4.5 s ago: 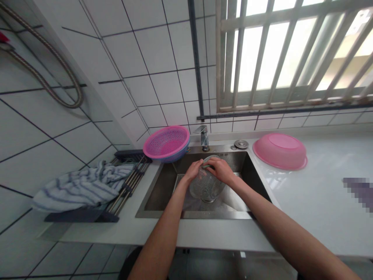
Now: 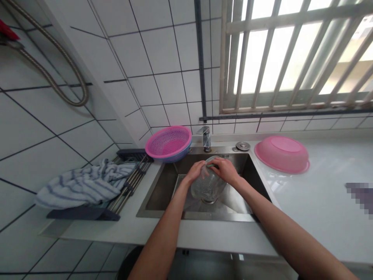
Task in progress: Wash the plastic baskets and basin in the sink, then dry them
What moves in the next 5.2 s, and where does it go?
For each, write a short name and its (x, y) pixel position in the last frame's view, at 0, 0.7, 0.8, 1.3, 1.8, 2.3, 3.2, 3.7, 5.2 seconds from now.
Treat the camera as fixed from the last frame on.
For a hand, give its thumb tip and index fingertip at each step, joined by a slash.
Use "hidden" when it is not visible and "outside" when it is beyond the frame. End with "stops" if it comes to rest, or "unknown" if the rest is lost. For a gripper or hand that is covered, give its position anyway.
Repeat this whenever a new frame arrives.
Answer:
green scouring pad: (212, 166) (217, 160) (216, 163) (213, 165) (213, 164) (212, 167) (216, 162) (213, 165) (216, 163)
right hand: (209, 169)/(206, 167) (216, 162)/(213, 160) (215, 164)/(212, 162) (210, 168)/(207, 166) (212, 166)/(207, 164) (210, 169)/(206, 167) (215, 164)/(212, 162) (211, 167)/(208, 165) (215, 164)/(212, 163)

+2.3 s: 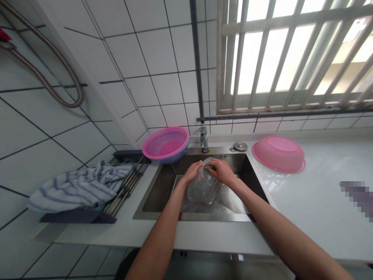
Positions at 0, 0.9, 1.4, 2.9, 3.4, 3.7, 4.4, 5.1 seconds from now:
green scouring pad: (209, 167) (214, 162) (211, 165) (214, 164) (212, 164) (205, 170) (203, 174) (212, 164)
right hand: (208, 169)/(203, 167) (213, 164)/(210, 163) (209, 167)/(205, 166) (213, 165)/(210, 163) (210, 166)/(206, 164) (206, 172)/(201, 170) (204, 175)/(199, 173) (210, 166)/(206, 164)

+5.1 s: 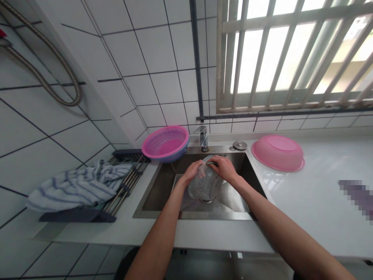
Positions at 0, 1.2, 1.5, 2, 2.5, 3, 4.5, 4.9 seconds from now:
right hand: (209, 165)/(206, 163) (208, 168)/(204, 166) (210, 166)/(206, 163) (206, 172)/(201, 169) (215, 161)/(212, 159) (208, 169)/(203, 167) (209, 166)/(205, 164) (210, 165)/(206, 163)

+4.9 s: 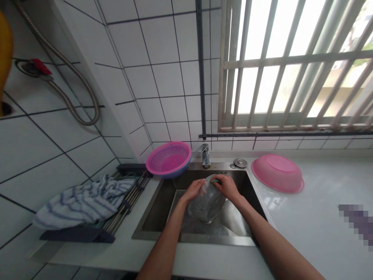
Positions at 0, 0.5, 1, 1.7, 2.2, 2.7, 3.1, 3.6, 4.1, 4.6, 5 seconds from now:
translucent white plastic basket: (207, 200) (207, 200) (214, 195) (207, 200) (207, 200) (210, 199) (210, 202) (205, 198) (206, 200) (172, 138) (171, 156)
green scouring pad: (215, 180) (213, 183) (219, 178) (211, 185) (207, 188) (214, 180) (228, 189) (216, 211) (231, 188) (225, 179) hidden
left hand: (205, 179)/(207, 186) (205, 179)/(207, 186) (206, 182)/(209, 186) (204, 177)/(206, 187) (203, 176)/(204, 186) (196, 175)/(196, 186) (197, 176)/(197, 187) (197, 174)/(196, 185) (211, 185)/(205, 192) (156, 155)/(153, 158) (181, 163)/(174, 162)
right hand: (213, 184)/(209, 181) (212, 184)/(207, 182) (219, 178)/(216, 176) (211, 187)/(206, 185) (209, 190)/(203, 188) (211, 182)/(208, 180) (227, 191)/(224, 190) (210, 202)/(210, 202) (226, 177)/(227, 179) (224, 175)/(224, 186) (220, 181)/(224, 191)

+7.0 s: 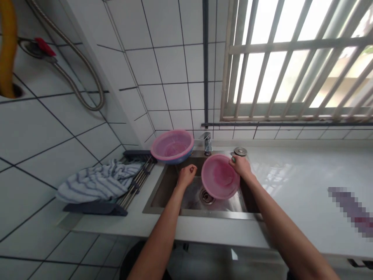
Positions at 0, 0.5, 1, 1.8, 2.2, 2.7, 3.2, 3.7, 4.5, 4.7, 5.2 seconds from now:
pink plastic basin: (220, 177) (212, 175) (212, 180) (213, 180) (213, 184) (211, 187) (207, 188) (208, 187) (209, 184) (215, 180) (223, 171)
green scouring pad: (233, 159) (231, 162) (229, 164) (229, 166) (222, 169) (223, 169) (221, 141) (220, 154) (219, 172) (218, 173) (210, 176)
left hand: (196, 168)/(197, 170) (200, 149)/(204, 136) (206, 136)/(211, 131) (196, 173)/(200, 169) (199, 175)/(205, 168) (199, 177)/(206, 168) (197, 179)/(202, 174) unknown
right hand: (231, 161)/(233, 162) (226, 163)/(229, 166) (225, 166)/(228, 168) (222, 173)/(222, 166) (219, 174)/(216, 166) (220, 176)/(218, 169) (218, 140)/(213, 130) (220, 157)/(214, 156) (218, 171)/(219, 171) (217, 168)/(219, 168) (207, 175)/(206, 174)

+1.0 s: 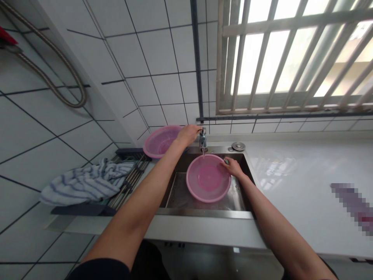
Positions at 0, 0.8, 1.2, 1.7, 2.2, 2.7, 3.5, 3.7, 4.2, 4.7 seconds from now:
pink plastic basin: (208, 178) (208, 179) (208, 183) (206, 186) (203, 187) (203, 186) (204, 183) (210, 179) (217, 170) (223, 177)
green scouring pad: (226, 161) (225, 163) (218, 166) (219, 167) (215, 137) (215, 151) (215, 170) (215, 170) (205, 175) (212, 165)
left hand: (200, 132)/(205, 127) (191, 171)/(195, 167) (194, 174)/(201, 166) (194, 175)/(202, 166) (192, 177)/(198, 171) unknown
right hand: (221, 163)/(225, 165) (218, 170)/(218, 163) (215, 172)/(212, 164) (216, 173)/(214, 166) (212, 137)/(206, 126) (216, 155)/(209, 154) (214, 168)/(215, 169) (213, 166)/(215, 165) (202, 174)/(201, 172) (210, 161)/(212, 160)

